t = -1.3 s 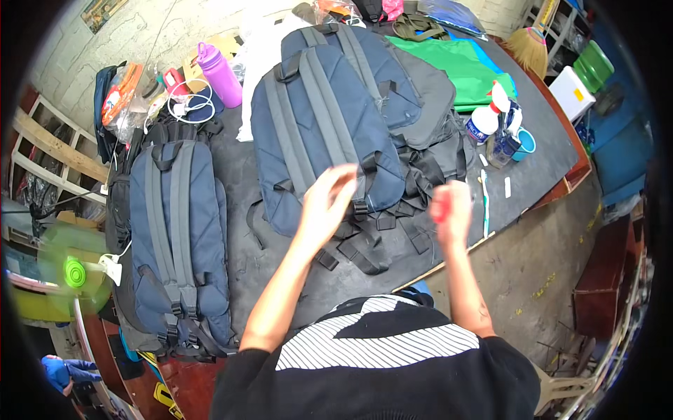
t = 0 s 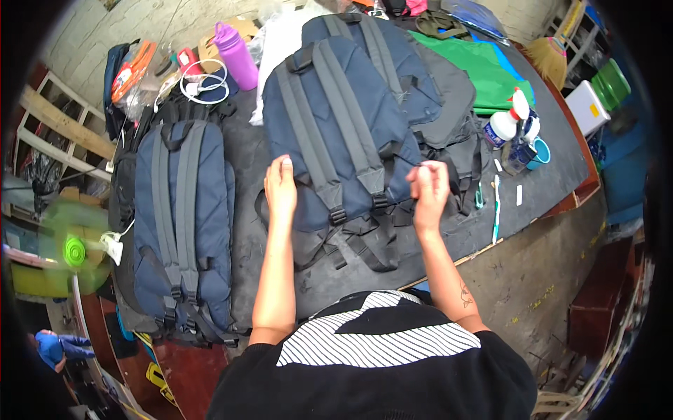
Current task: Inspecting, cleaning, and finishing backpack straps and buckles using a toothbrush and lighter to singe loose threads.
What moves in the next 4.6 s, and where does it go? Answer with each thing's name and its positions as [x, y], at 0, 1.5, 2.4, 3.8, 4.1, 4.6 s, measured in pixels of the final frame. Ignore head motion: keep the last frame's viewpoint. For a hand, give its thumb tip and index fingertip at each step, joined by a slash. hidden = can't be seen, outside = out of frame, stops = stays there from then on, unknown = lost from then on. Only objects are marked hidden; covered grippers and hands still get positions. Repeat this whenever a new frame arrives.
navy backpack panel with grey straps and lining: [339, 131] [363, 112] [401, 92] [399, 105] [397, 104] [402, 100]
red lighter: [414, 183] hidden [495, 156] [456, 156] [461, 168] [513, 205]
white and teal toothbrush: [496, 209] [496, 209] [496, 209] [496, 209] [496, 209] [495, 194]
left hand: [286, 159]/[286, 158] [310, 99]/[297, 79] [325, 154]/[329, 109] [404, 202]/[415, 172] [366, 260]/[378, 222] [388, 140]/[388, 107]
right hand: [421, 167]/[420, 167] [443, 135]/[449, 134] [496, 142]/[482, 122] [438, 143]/[442, 137] [449, 166]/[460, 159] [492, 212]/[500, 208]

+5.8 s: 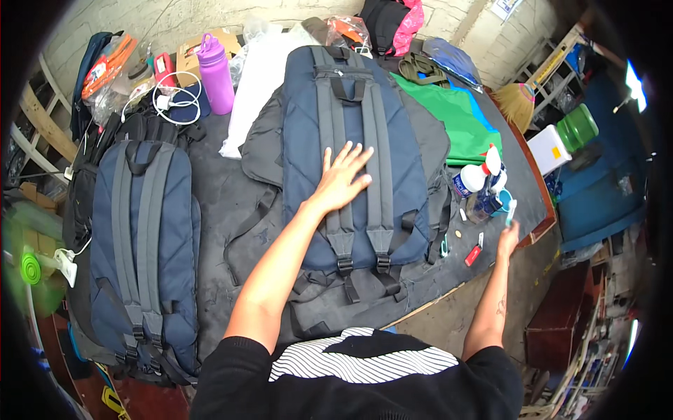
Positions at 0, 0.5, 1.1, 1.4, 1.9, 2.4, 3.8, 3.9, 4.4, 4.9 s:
navy backpack panel with grey straps and lining: [354, 160] [351, 156] [355, 159] [353, 161] [343, 161] [347, 159] [340, 159] [344, 158] [342, 157] [348, 162]
white and teal toothbrush: [510, 218] [365, 173] [370, 226] [371, 240] [369, 173] [311, 124] [380, 143] [392, 143] [393, 135] [420, 185]
left hand: [364, 178]/[367, 150] [336, 163]/[343, 132] [358, 180]/[357, 149] [362, 189]/[359, 153] [373, 202]/[367, 168] [373, 203]/[365, 172] [371, 204]/[369, 167] [375, 204]/[373, 168] [371, 206]/[368, 170] [368, 205]/[367, 168]
right hand: [507, 225]/[509, 218] [374, 194]/[371, 183] [386, 244]/[380, 233] [386, 256]/[379, 245] [387, 193]/[377, 172] [320, 132]/[315, 130] [382, 171]/[380, 159] [398, 152]/[396, 145] [393, 147]/[393, 146] [422, 199]/[419, 189]

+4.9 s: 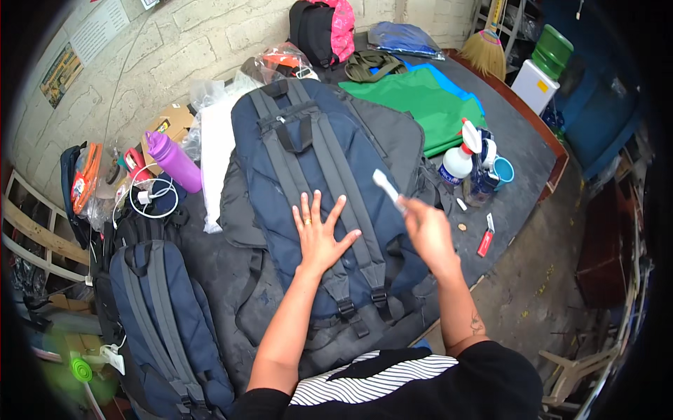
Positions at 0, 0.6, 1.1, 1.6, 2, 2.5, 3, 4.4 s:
navy backpack panel with grey straps and lining: [324, 197] [327, 203] [330, 207] [329, 213] [177, 222] [313, 212] [326, 206] [345, 211]
white and teal toothbrush: [399, 202] [396, 210] [473, 214] [480, 239] stops
green thread snips: [450, 247] [450, 247] [450, 247] [449, 245] [447, 245] hidden hidden [299, 270]
right hand: [409, 212]/[404, 201] [402, 223]/[400, 215] [470, 226]/[473, 212] [440, 243]/[449, 231] [450, 240]/[457, 231] [483, 241]/[484, 237] [408, 234]/[415, 221] [302, 267]/[304, 259]

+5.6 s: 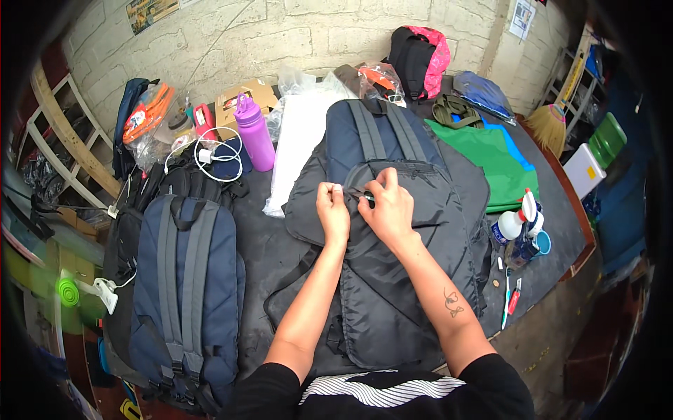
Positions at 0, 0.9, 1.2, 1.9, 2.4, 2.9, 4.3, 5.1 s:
green thread snips: [365, 195] [436, 183] [439, 190] [432, 174] hidden hidden hidden hidden
left hand: [339, 185]/[341, 191] [409, 186]/[397, 181] [406, 191]/[400, 185] [362, 166]/[358, 170] [368, 162]/[364, 163] [364, 174]/[361, 179] [362, 166]/[358, 167] [362, 165]/[358, 165]
right hand: [367, 199]/[373, 191] [421, 189]/[427, 181] [421, 192]/[427, 183] [421, 181]/[436, 170] [377, 178]/[387, 176] [381, 181]/[389, 182] [406, 171]/[411, 173] [381, 178]/[388, 181]

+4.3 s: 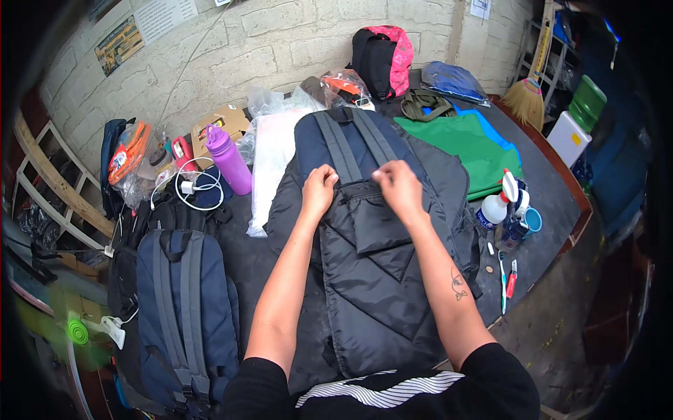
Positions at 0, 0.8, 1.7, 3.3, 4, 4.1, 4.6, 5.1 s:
green thread snips: hidden hidden [392, 182] [404, 177] [404, 172] [405, 171] hidden hidden
left hand: [334, 175]/[330, 177] [334, 175]/[330, 175] [380, 165]/[375, 170] [390, 161]/[384, 164] [389, 159]/[383, 164] [388, 158]/[382, 162] [391, 159]/[387, 163] [421, 183]/[417, 183]
right hand: [376, 174]/[381, 175] [352, 185]/[360, 187] [392, 184]/[399, 180] [400, 178]/[408, 173] [404, 174]/[410, 173] [405, 172]/[411, 169] [424, 188]/[434, 176] [431, 203]/[435, 202]

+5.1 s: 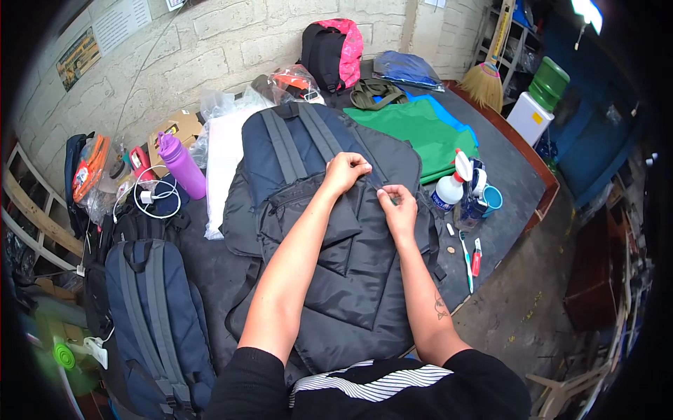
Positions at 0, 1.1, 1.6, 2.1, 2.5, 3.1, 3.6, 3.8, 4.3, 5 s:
navy backpack panel with grey straps and lining: [336, 268] [344, 268] [344, 272] [348, 276] [337, 230] [338, 218] [338, 221] [338, 220] [337, 220] [334, 242]
green thread snips: hidden hidden hidden hidden [432, 237] [430, 251] [427, 275] [426, 274] [426, 273] [386, 205]
left hand: [371, 170]/[368, 170] [400, 234]/[400, 222] [405, 221]/[400, 218] [279, 275]/[261, 264] [282, 247]/[259, 220] [416, 265]/[415, 259] [392, 254]/[392, 245] [391, 254]/[391, 244] [390, 252]/[389, 243] [294, 300]/[283, 282]
right hand: [382, 189]/[387, 188] [426, 230]/[422, 228] [405, 243]/[410, 238] [432, 281]/[435, 272] [413, 244]/[417, 234] [422, 258]/[420, 255] [422, 275]/[430, 268] [420, 275]/[429, 268] [419, 273]/[427, 267] [364, 213]/[367, 201]

